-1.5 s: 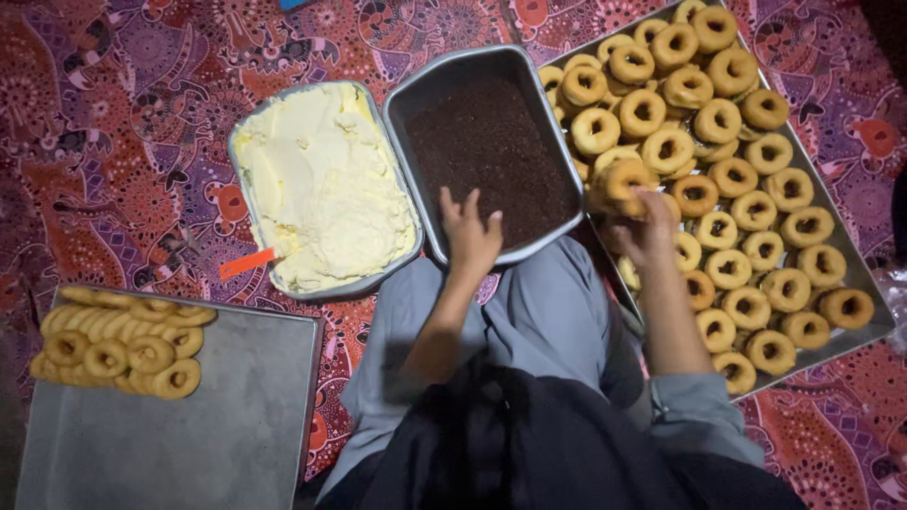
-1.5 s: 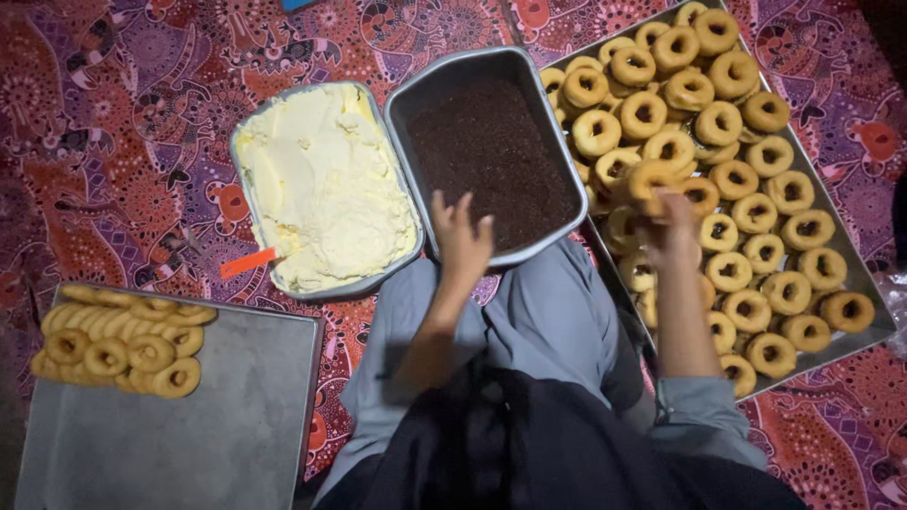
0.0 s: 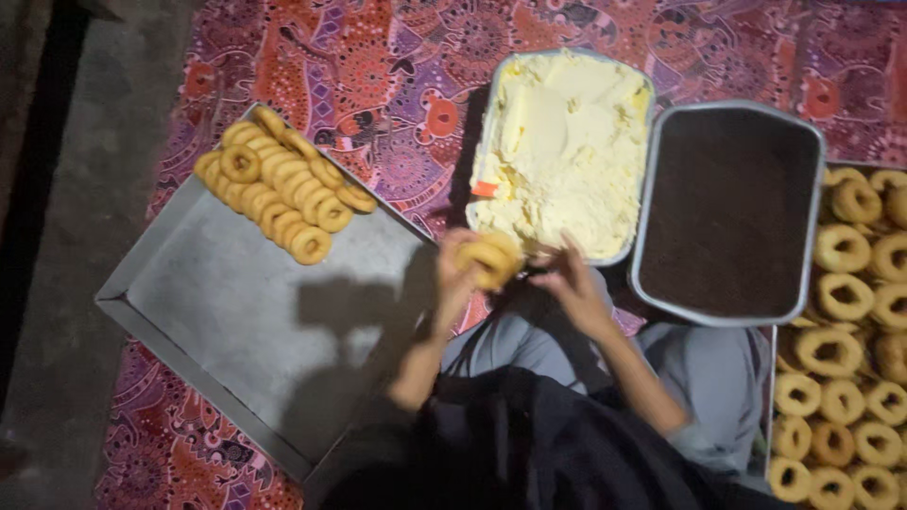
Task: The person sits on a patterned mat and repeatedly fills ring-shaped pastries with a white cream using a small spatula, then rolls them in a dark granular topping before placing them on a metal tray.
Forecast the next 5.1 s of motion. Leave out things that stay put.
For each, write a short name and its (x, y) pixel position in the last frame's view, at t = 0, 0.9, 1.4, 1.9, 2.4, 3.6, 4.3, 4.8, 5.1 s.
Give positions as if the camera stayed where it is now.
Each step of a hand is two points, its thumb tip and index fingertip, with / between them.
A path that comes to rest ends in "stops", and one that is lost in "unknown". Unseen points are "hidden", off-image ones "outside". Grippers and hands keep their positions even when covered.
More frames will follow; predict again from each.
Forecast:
ring donut: (482, 264) (502, 286) (513, 279) (579, 290) (699, 250) hidden hidden hidden hidden
ring donut: (499, 255) (526, 275) (542, 252) (618, 281) (762, 276) outside hidden hidden hidden
ring donut: (240, 164) (240, 164) (240, 164) (240, 164) (240, 164) hidden (245, 164) (378, 194) (477, 284)
ring donut: hidden hidden hidden hidden hidden hidden (218, 175) (332, 217) (468, 291)
left hand: (470, 254)/(461, 232) (475, 271)/(507, 260) (480, 271)/(509, 258) (562, 274)/(584, 264) (693, 253)/(686, 247) (413, 301)/(411, 295) (259, 161)/(226, 169) (379, 193)/(361, 193) (471, 285)/(446, 273)
right hand: (563, 270)/(574, 239) (540, 288)/(534, 271) (547, 277)/(542, 259) (621, 300)/(620, 282) (769, 277)/(759, 266) outside (854, 347)/(872, 346) (760, 264)/(774, 252) (517, 297)/(521, 274)

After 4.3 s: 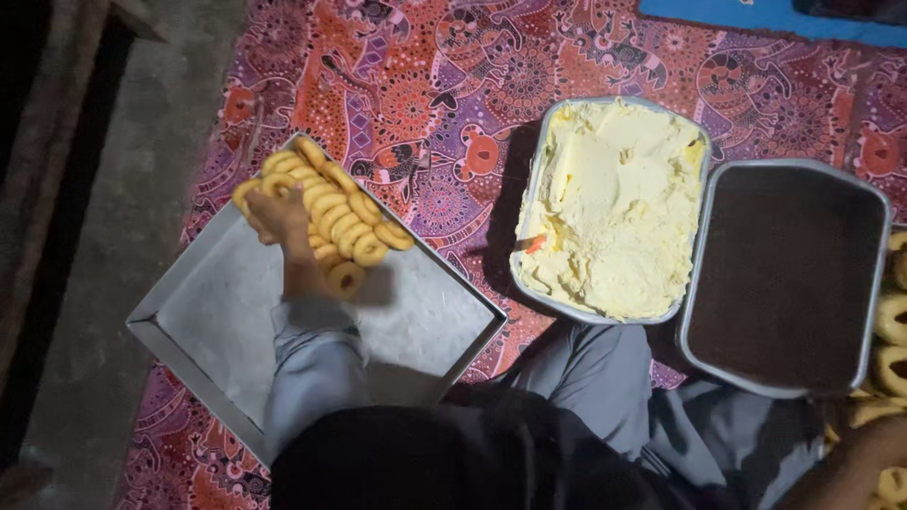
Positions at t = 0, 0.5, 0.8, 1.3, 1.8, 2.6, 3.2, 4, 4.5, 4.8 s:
ring donut: (278, 188) (413, 231) (514, 334) (569, 343) (595, 292) (656, 332) (801, 342) outside outside hidden
ring donut: (248, 197) (363, 247) (500, 334) (526, 339) (536, 317) (584, 317) (711, 305) outside hidden hidden
left hand: (290, 185)/(256, 191) (412, 225)/(393, 225) (504, 328)/(477, 313) (510, 328)/(516, 325) (507, 306)/(533, 293) (566, 310)/(584, 294) (704, 300)/(710, 304) (741, 325)/(743, 296) (431, 337)/(427, 336) (346, 298)/(312, 286)
right hand: (889, 417)/outside (802, 328)/(818, 319) (551, 344)/(556, 320) (565, 345)/(572, 324) (580, 309)/(577, 292) (645, 337)/(648, 320) (795, 341)/(797, 325) outside outside outside

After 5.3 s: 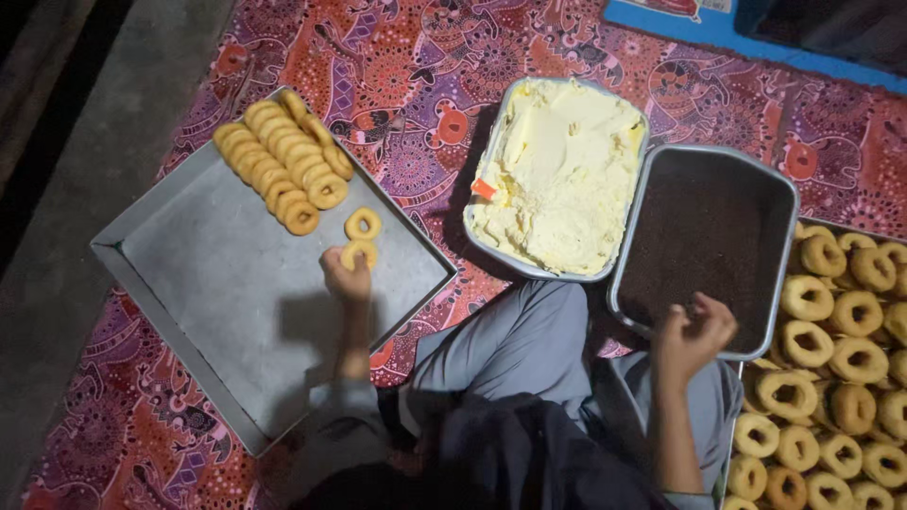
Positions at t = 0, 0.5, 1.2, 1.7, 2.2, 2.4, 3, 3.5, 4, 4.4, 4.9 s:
square metal tray: (272, 269) (252, 259) (298, 221) stops
ring donut: (363, 225) (363, 225) (363, 225) (363, 225) (430, 244) (529, 305) (548, 225) (511, 262) (530, 266) (585, 281) (734, 304)
ring donut: (359, 256) hidden hidden (386, 275) (427, 255) (500, 314) (483, 274) (489, 271) (495, 264) (539, 281) (667, 276)
left hand: (356, 252)/(340, 249) (403, 199)/(381, 191) (395, 298)/(390, 277) (390, 274)/(357, 264) (436, 252)/(423, 241) (495, 310)/(489, 283) (459, 257)/(486, 259) (465, 257)/(493, 249) (472, 259)/(498, 248) (526, 271)/(549, 261) (669, 275)/(665, 270)
right hand: (685, 312)/(700, 300) (685, 341)/(706, 332) (693, 358)/(710, 352) (682, 347)/(689, 338) (559, 309)/(564, 291) (537, 287)/(538, 265) (529, 251)/(533, 232) (523, 276)/(519, 262) (528, 292)/(524, 271) (581, 298)/(585, 279) (727, 309)/(724, 298)

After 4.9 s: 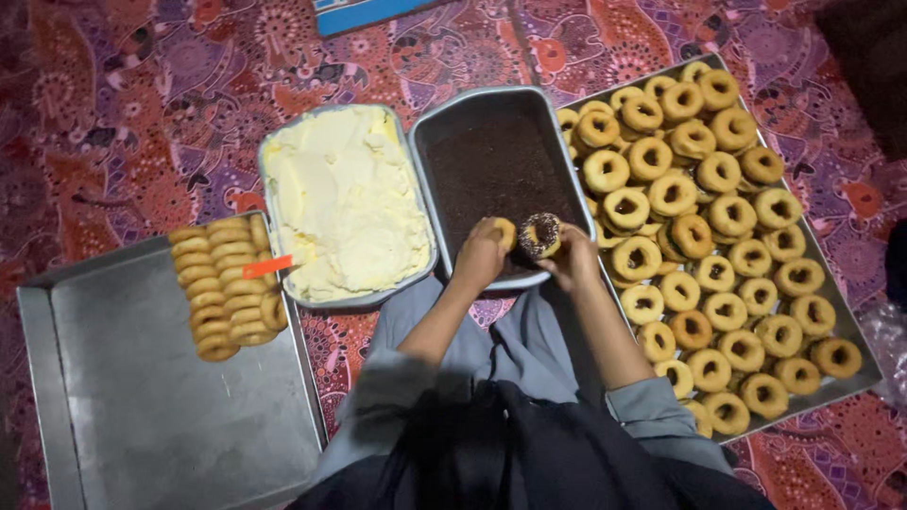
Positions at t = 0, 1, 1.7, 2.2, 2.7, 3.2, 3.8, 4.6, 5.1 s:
ring donut: (540, 235) (676, 298) (662, 302) stops
ring donut: (502, 234) (666, 308) hidden hidden hidden hidden hidden hidden hidden
ring donut: hidden hidden (239, 302) (242, 308) (378, 379) (356, 329) (363, 322) (497, 240) (495, 238)
ring donut: hidden hidden (263, 263) (262, 278) (382, 333) (351, 291) (355, 270) (530, 236) (507, 223)
left hand: (498, 234)/(496, 230) (362, 323)/(355, 319) (258, 297)/(235, 301) (273, 289)/(256, 288) (368, 375)/(369, 366) (322, 337)/(344, 314) (335, 332)/(356, 307) (494, 252)/(487, 251) (486, 235)/(500, 226)
right hand: (554, 235)/(547, 226) (679, 300)/(681, 307) (591, 291)/(613, 277) (535, 303)/(546, 287) (376, 349)/(374, 327) (353, 317)/(348, 306) (358, 313)/(354, 305) (534, 245)/(530, 233) (517, 245)/(518, 226)

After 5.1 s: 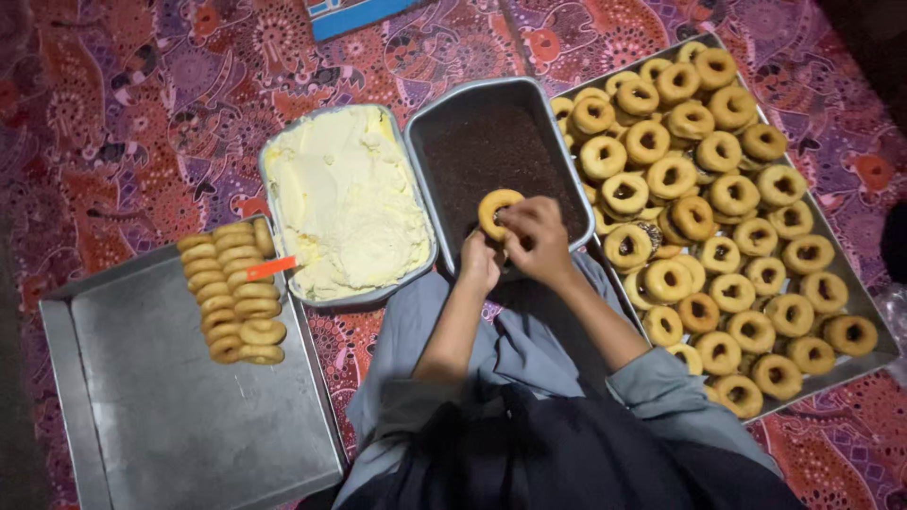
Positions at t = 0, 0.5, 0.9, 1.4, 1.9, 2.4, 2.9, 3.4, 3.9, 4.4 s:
ring donut: (495, 227) (715, 256) hidden hidden hidden hidden hidden hidden hidden hidden
ring donut: (502, 211) (723, 245) (718, 252) (712, 261) stops
ring donut: (262, 353) (262, 353) (262, 353) (262, 353) (262, 353) (255, 359) (378, 358) (375, 333) (381, 317) (376, 311)
ring donut: (262, 331) (262, 331) (262, 331) (262, 331) (262, 331) (256, 339) (377, 346) (368, 254) (369, 269) (375, 303)
left hand: (485, 224)/(500, 214) (428, 271)/(425, 259) (325, 378)/(329, 372) (375, 336)/(371, 332) (450, 310)/(434, 282) (270, 352)/(239, 363) (342, 363)/(332, 353) (332, 341)/(351, 328) (339, 327)/(360, 305) (344, 328)/(364, 300)
right hand: (513, 233)/(513, 214) (722, 250)/(718, 248) (724, 251)/(731, 256) (608, 269)/(615, 230) (621, 263)/(644, 216) (598, 275)/(630, 250) (376, 346)/(367, 317) (362, 296)/(355, 284) (365, 296)/(354, 286) (389, 323)/(372, 314)

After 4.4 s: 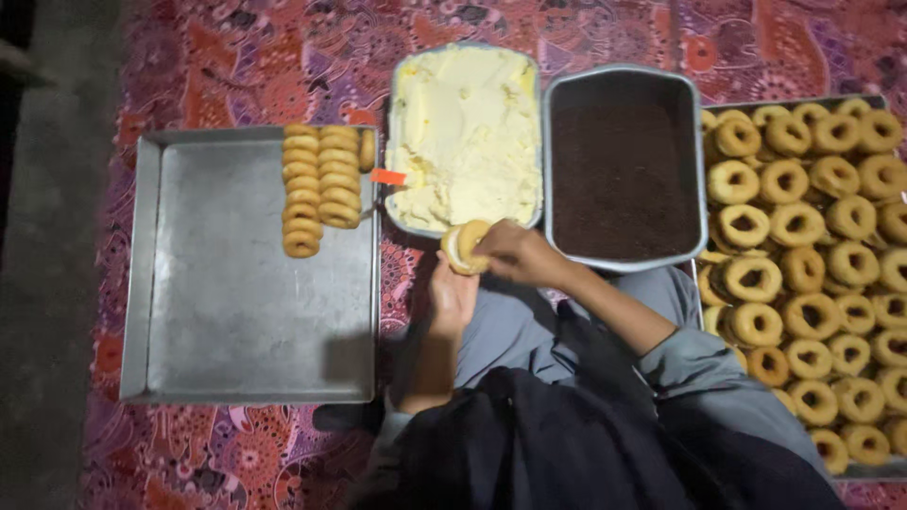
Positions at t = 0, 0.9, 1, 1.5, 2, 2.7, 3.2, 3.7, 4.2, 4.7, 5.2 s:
orange spatula: (388, 177) (388, 177) (388, 177) (388, 177) (388, 177) (418, 162) (515, 80) (574, 106) (566, 230) (533, 254) (498, 232)
ring donut: (459, 252) (599, 209) (603, 206) (831, 273) hidden hidden hidden hidden hidden hidden hidden
ring donut: (476, 241) (642, 186) (642, 187) (849, 270) (856, 309) hidden hidden hidden hidden hidden hidden
left hand: (438, 254)/(461, 235) (583, 197)/(601, 195) (587, 196)/(607, 192) (581, 232)/(578, 227) (506, 281)/(479, 252) (497, 266)/(468, 252) (497, 267)/(470, 243) (503, 258)/(481, 240) (504, 258)/(483, 240) (503, 258)/(482, 241) (505, 267)/(482, 246)
right hand: (496, 261)/(485, 246) (654, 214)/(654, 193) (648, 212)/(654, 189) (850, 279)/(879, 282) (848, 296)/outside (423, 175)/(426, 169) (560, 81)/(559, 71) (611, 133)/(599, 118) (589, 261)/(583, 247) (546, 267)/(544, 268) (510, 240)/(511, 255)

